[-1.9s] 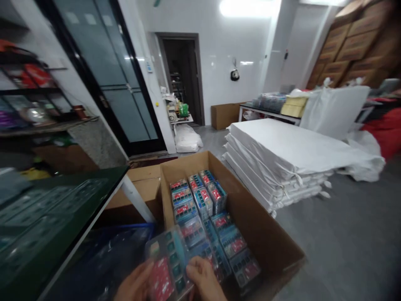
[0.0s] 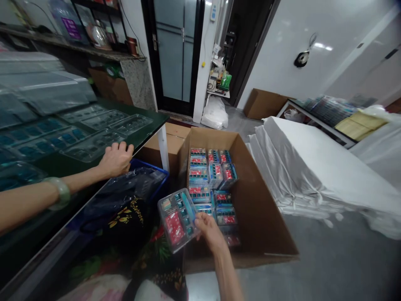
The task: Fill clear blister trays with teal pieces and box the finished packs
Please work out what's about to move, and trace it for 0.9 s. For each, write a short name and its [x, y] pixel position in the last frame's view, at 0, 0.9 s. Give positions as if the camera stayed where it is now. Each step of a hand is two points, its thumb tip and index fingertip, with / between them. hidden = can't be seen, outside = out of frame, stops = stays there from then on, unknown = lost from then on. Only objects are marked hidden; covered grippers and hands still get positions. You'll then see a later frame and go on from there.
clear blister pack with teal and red pieces: [179, 220] [183, 210]
right hand: [196, 221]/[196, 219] [199, 213]/[200, 215]

